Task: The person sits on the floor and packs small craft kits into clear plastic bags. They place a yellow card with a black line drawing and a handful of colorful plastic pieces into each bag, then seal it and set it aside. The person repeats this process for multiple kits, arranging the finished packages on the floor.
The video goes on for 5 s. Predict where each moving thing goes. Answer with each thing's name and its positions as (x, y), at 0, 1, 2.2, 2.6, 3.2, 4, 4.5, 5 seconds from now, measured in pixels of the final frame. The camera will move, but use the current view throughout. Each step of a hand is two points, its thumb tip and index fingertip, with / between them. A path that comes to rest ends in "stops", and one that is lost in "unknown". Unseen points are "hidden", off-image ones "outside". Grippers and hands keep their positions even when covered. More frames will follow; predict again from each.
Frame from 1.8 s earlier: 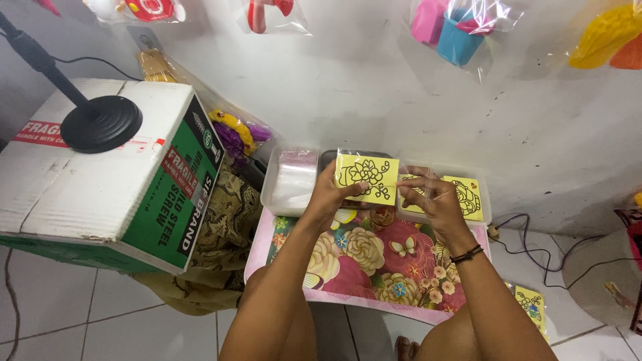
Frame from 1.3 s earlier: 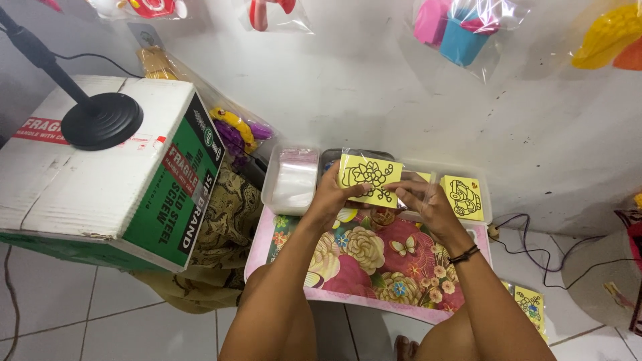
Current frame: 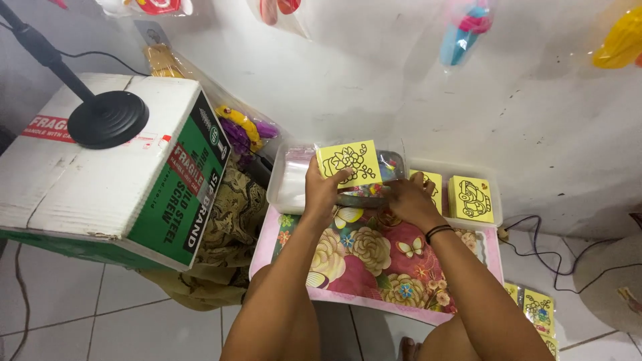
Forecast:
yellow flower card in clear plastic bag: (350, 164) (352, 166) (351, 164) (351, 165) (351, 165) (356, 170) (373, 180) (380, 185)
handful of colorful plastic pieces: hidden hidden (404, 185) (407, 187) (416, 176) (415, 171) (390, 176) (388, 180)
left hand: (350, 170)/(333, 156) (351, 170)/(336, 156) (350, 168)/(333, 152) (350, 170)/(334, 154) (349, 169)/(333, 153) (355, 174)/(340, 157) (370, 190)/(360, 164) (378, 200)/(369, 167)
right hand: (387, 190)/(384, 187) (376, 198)/(383, 201) (390, 193)/(395, 189) (396, 194)/(402, 189) (409, 179)/(410, 170) (426, 168)/(422, 168) (402, 179)/(412, 176) (393, 179)/(404, 169)

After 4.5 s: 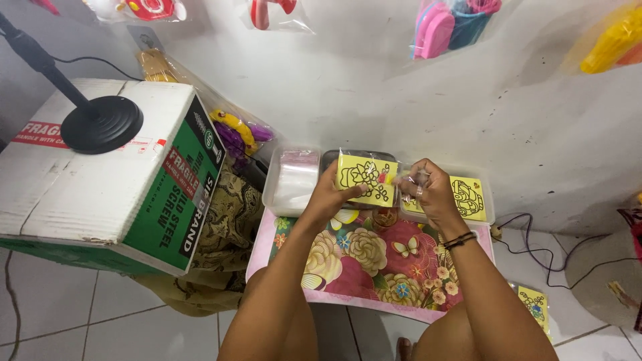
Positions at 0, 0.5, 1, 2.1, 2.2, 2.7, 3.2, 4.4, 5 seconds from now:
yellow flower card in clear plastic bag: (367, 180) (374, 185) (376, 193) (380, 197) (380, 197) (383, 197) (382, 195) (368, 162) (378, 164)
handful of colorful plastic pieces: (384, 175) (382, 180) (379, 186) (374, 183) (374, 183) (376, 181) (375, 180) (352, 158) (363, 166)
left hand: (365, 190)/(354, 165) (373, 200)/(363, 167) (374, 189)/(371, 188) (373, 188)/(370, 191) (373, 189)/(372, 191) (370, 187)/(372, 195) (368, 182)/(370, 194) (352, 162)/(358, 170) (369, 174)/(367, 176)
right hand: (396, 179)/(406, 175) (387, 179)/(398, 168) (392, 187)/(394, 191) (385, 185)/(398, 192) (383, 185)/(391, 189) (388, 182)/(399, 189) (384, 184)/(395, 189) (396, 173)/(443, 135) (404, 167)/(449, 132)

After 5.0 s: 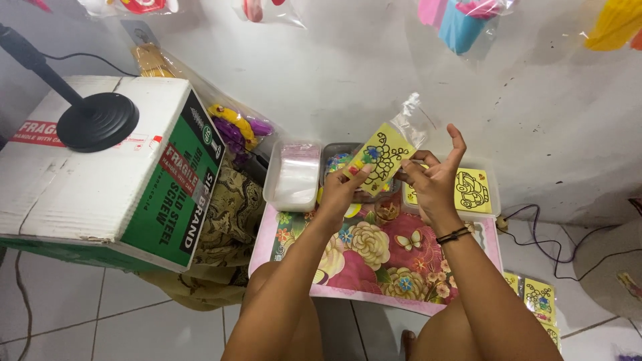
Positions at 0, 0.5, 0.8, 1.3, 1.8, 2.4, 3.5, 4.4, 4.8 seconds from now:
yellow flower card in clear plastic bag: (379, 158) (377, 185) (374, 191) (372, 192) (368, 186) (369, 182) (378, 196) (375, 191) (375, 188)
handful of colorful plastic pieces: (364, 160) (377, 199) (376, 206) (374, 206) (373, 201) (374, 194) (380, 208) (379, 200) (378, 195)
left hand: (370, 169)/(368, 171) (357, 172)/(344, 151) (354, 169)/(343, 149) (353, 171)/(342, 149) (343, 166)/(333, 148) (342, 163)/(331, 147) (351, 171)/(351, 165) (350, 174)/(358, 171) (353, 173)/(360, 176)
right hand: (405, 161)/(452, 126) (398, 176)/(424, 132) (396, 175)/(417, 132) (398, 177)/(414, 134) (398, 182)/(413, 135) (398, 179)/(412, 135) (398, 172)/(405, 153) (389, 178)/(387, 169) (391, 180)/(392, 173)

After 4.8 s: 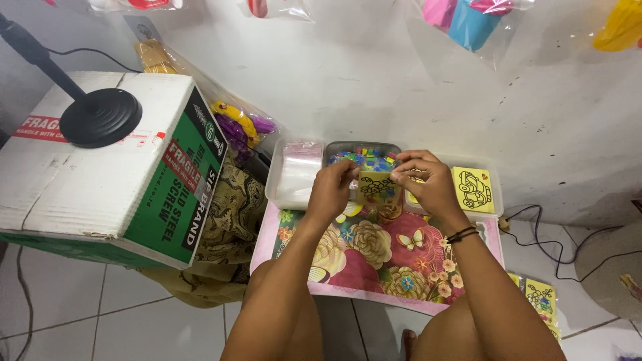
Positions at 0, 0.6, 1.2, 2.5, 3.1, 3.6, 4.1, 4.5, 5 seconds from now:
yellow flower card in clear plastic bag: (377, 186) (380, 202) (378, 201) (445, 209) (507, 247) (555, 333) outside (537, 342) (530, 319)
handful of colorful plastic pieces: (380, 193) (383, 213) (381, 213) (452, 222) (515, 264) (561, 350) outside (541, 356) (530, 330)
left hand: (354, 170)/(361, 173) (364, 182)/(357, 181) (360, 177)/(356, 182) (375, 220)/(380, 212) (375, 234)/(378, 226) (371, 245)/(370, 239) (365, 248)/(365, 242) (353, 243)/(352, 235) (342, 233)/(340, 226)
right hand: (393, 177)/(394, 170) (395, 180)/(398, 180) (399, 183)/(398, 185) (467, 197)/(465, 203) (535, 235)/(524, 239) (585, 328)/(580, 334) outside (563, 354)/(562, 353) (550, 336)/(553, 328)

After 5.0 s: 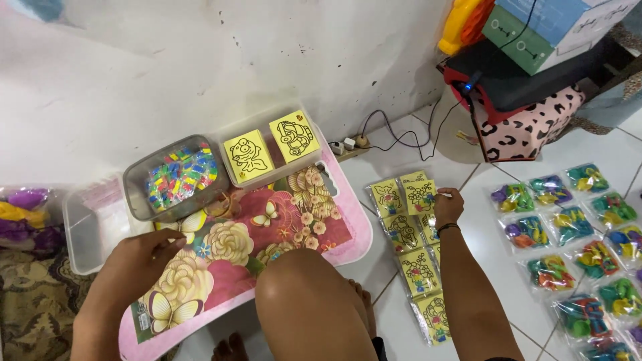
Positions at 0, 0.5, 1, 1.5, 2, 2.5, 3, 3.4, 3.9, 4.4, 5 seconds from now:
yellow flower card in clear plastic bag: (420, 196) (411, 191) (418, 188) (439, 191) (451, 187) (445, 181) (447, 163) (445, 158) (431, 171) (423, 171) (422, 170)
handful of colorful plastic pieces: (424, 205) (414, 200) (416, 198) (437, 204) (450, 199) (445, 190) (445, 174) (443, 168) (432, 181) hidden hidden
left hand: (178, 247)/(178, 240) (194, 237)/(196, 227) (229, 223)/(235, 209) (393, 184)/(404, 164) (408, 179)/(414, 171) (401, 176)/(405, 176) (396, 166)/(398, 172) (392, 164)/(388, 163) (377, 203)/(372, 196) (382, 201)/(378, 193) (380, 199)/(377, 191)
right hand: (439, 199)/(438, 192) (424, 209)/(432, 181) (426, 211)/(436, 176) (439, 212)/(452, 172) (438, 209)/(452, 174) (439, 194)/(445, 194) (433, 186)/(444, 177) (442, 175)/(457, 168) (435, 186)/(439, 177) (430, 184)/(431, 178) (413, 193)/(412, 182)

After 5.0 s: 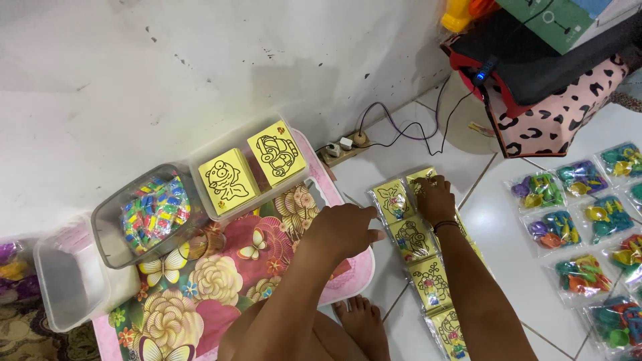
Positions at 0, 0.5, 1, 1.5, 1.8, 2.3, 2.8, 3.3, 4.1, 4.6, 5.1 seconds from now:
right hand: (420, 195)/(418, 182) (422, 193)/(418, 182) (385, 208)/(380, 192) (381, 212)/(376, 194) (407, 198)/(416, 185) (416, 198)/(416, 188) (379, 216)/(380, 202) (385, 205)/(387, 193) (397, 199)/(406, 183) (401, 204)/(412, 186) (401, 203)/(412, 188)

